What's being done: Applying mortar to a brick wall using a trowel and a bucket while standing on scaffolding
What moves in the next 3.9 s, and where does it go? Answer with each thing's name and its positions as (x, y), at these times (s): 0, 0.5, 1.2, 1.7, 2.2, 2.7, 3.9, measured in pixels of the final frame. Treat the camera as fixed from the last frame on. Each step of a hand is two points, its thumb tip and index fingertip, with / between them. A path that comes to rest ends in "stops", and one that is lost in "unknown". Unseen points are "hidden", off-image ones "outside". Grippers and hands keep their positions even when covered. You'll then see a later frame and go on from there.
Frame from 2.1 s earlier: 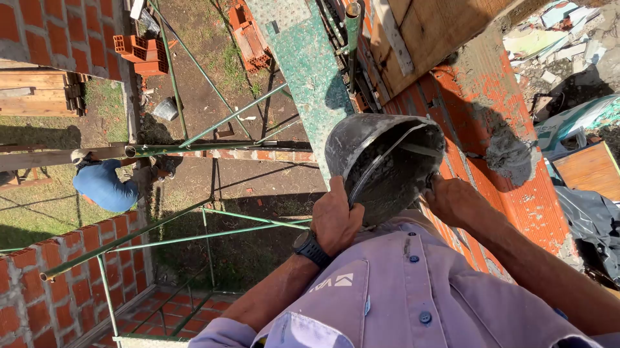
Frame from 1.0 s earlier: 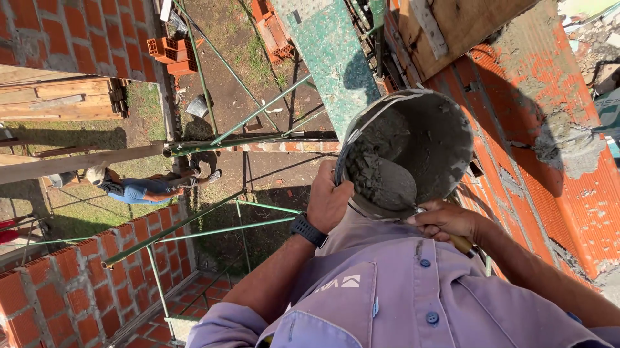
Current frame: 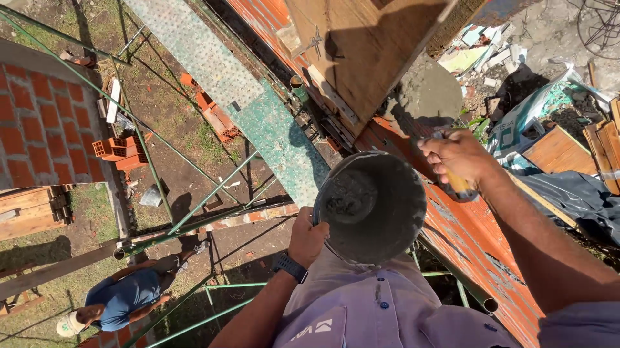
black mortar bucket: (371, 207) (350, 203) (350, 209) (352, 211) (345, 208) (347, 199) (264, 234)
steel trowel with wooden handle: (434, 111) (436, 175) (361, 204) (378, 222) (339, 230) (406, 216) (400, 119)
left hand: (326, 224)/(323, 219) (311, 222)/(303, 218) (316, 232)/(308, 214) (329, 248)/(318, 222) (295, 246)/(293, 227) (306, 225)/(301, 218) (249, 269)/(247, 261)
right hand: (418, 146)/(428, 156) (449, 214)/(441, 222) (389, 232)/(390, 223) (386, 242)/(395, 234) (353, 259)/(363, 264) (416, 250)/(431, 258) (385, 136)/(386, 144)

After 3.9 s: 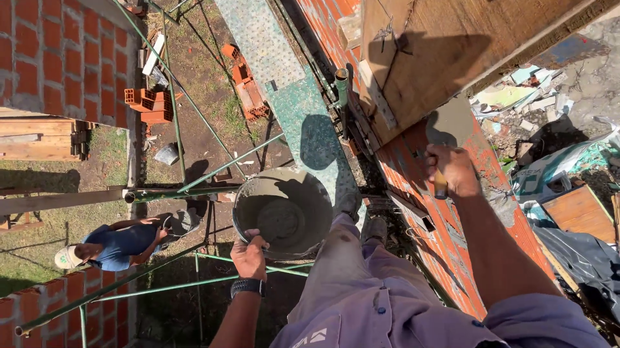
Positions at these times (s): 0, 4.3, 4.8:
black mortar bucket: (283, 213) (230, 150) (230, 150)
gray mortar bucket with wire handle: (181, 223) (234, 209) (286, 221)
left hand: (261, 242)/(261, 234) (250, 227)/(255, 233) (271, 227)/(275, 242)

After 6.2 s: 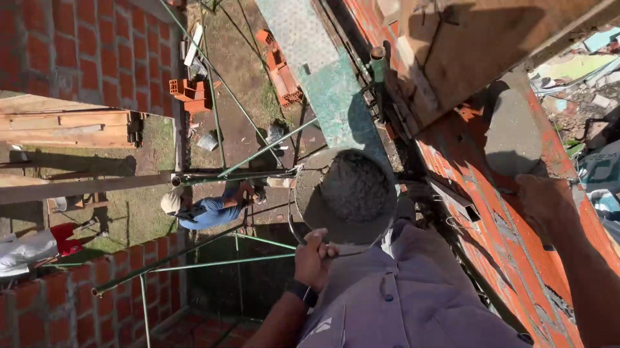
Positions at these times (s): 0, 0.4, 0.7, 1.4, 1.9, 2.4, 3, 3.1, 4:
steel trowel with wooden handle: (513, 145) (425, 205) (415, 147) (409, 165) (415, 158) (405, 177) (404, 197) (394, 202) (374, 218)
gray mortar bucket with wire handle: (346, 196) (346, 209) (358, 211) (371, 204) (375, 200) (365, 217) (347, 217) (347, 215) (344, 212)
left hand: (318, 236)/(327, 236) (323, 240)/(335, 259) (330, 243)/(328, 251) (339, 252)/(337, 229) (346, 246)/(353, 239) (333, 254)/(338, 252) (332, 260)/(338, 264) (335, 261)/(342, 264) (331, 269)/(333, 266)
right hand: (519, 179)/(529, 206) (454, 225)/(471, 232) (421, 191)/(445, 202) (417, 198)/(436, 208) (420, 193)/(437, 199) (417, 197)/(436, 214) (425, 201)/(443, 210) (413, 205)/(433, 209) (383, 231)/(400, 239)

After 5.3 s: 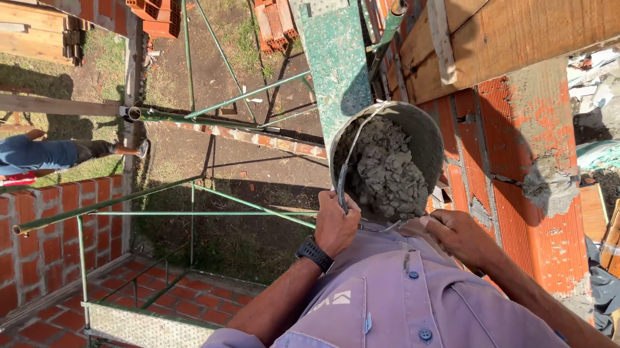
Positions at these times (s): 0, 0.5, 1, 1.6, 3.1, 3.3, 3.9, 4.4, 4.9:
steel trowel with wooden handle: (405, 198) (487, 212) (603, 184) (575, 158) (402, 181) (399, 181) (415, 190) (519, 228) outside
gray mortar bucket with wire handle: (387, 162) (416, 162) (394, 165) (384, 162) (387, 182) (390, 182) (399, 172) (407, 169) (398, 172)
left hand: (350, 208)/(348, 203) (364, 196)/(359, 197) (352, 195)/(345, 191) (346, 194)/(338, 201) (350, 224)/(347, 212) (352, 222)/(349, 207) (349, 220)/(354, 219) (360, 206)/(359, 203) (353, 210)/(351, 208)
right hand: (426, 215)/(435, 234) (493, 250)/(494, 276) (597, 226)/(580, 225) (562, 228)/(557, 224) (406, 210)/(420, 214) (402, 206)/(410, 209) (429, 231)/(437, 235) (525, 274)/(532, 286) (572, 118)/(582, 125)

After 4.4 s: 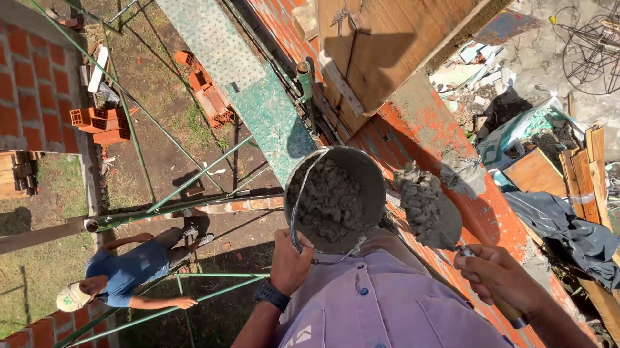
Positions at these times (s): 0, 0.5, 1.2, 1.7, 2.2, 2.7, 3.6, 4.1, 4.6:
steel trowel with wooden handle: (436, 220) (450, 72) (425, 102) (396, 184) (388, 212) (355, 208) (330, 215) (345, 216) (401, 227)
gray mortar bucket with wire handle: (334, 200) (328, 205) (325, 208) (322, 207) (335, 208) (321, 203) (311, 199) (324, 196) (346, 193)
left hand: (305, 247)/(304, 244) (301, 253)/(298, 251) (300, 254)/(301, 256) (302, 251)/(306, 253) (322, 257)/(317, 253) (309, 254)/(309, 251) (299, 260)/(301, 260) (300, 250)/(303, 247) (308, 234)/(310, 232)
right hand: (455, 259)/(464, 267) (436, 121)/(446, 124) (415, 139)/(416, 140) (424, 220)/(439, 221) (419, 208)/(419, 216) (366, 222)/(383, 226) (339, 228)/(354, 236) (364, 229)/(374, 242) (422, 256)/(434, 280)

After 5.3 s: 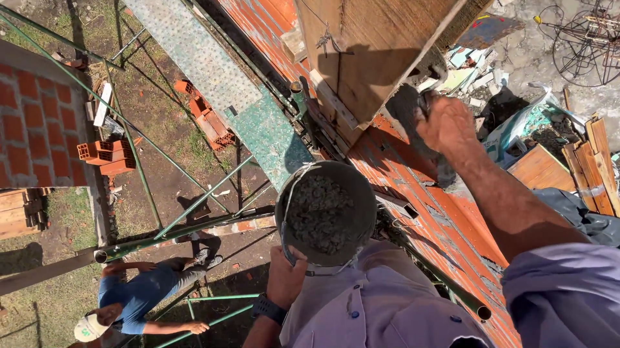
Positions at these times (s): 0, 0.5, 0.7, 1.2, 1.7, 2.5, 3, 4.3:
steel trowel with wooden handle: (429, 77) (413, 132) (419, 115) (429, 119) (366, 175) (346, 197) (332, 208) (325, 228)
gray mortar bucket with wire handle: (325, 214) (320, 216) (325, 222) (319, 218) (308, 221) (307, 219) (300, 225) (310, 215)
left hand: (299, 258)/(296, 256) (296, 261)/(295, 259) (300, 267)/(297, 263) (297, 254)/(296, 268) (298, 253)/(298, 258) (306, 266)/(305, 267) (295, 272)/(296, 279) (298, 273)/(303, 268)
right hand: (428, 124)/(434, 127) (415, 155)/(411, 158) (418, 140)/(418, 138) (444, 155)/(434, 153) (403, 201)/(403, 196) (363, 211)/(374, 204) (349, 209)/(369, 206) (339, 244)/(356, 246)

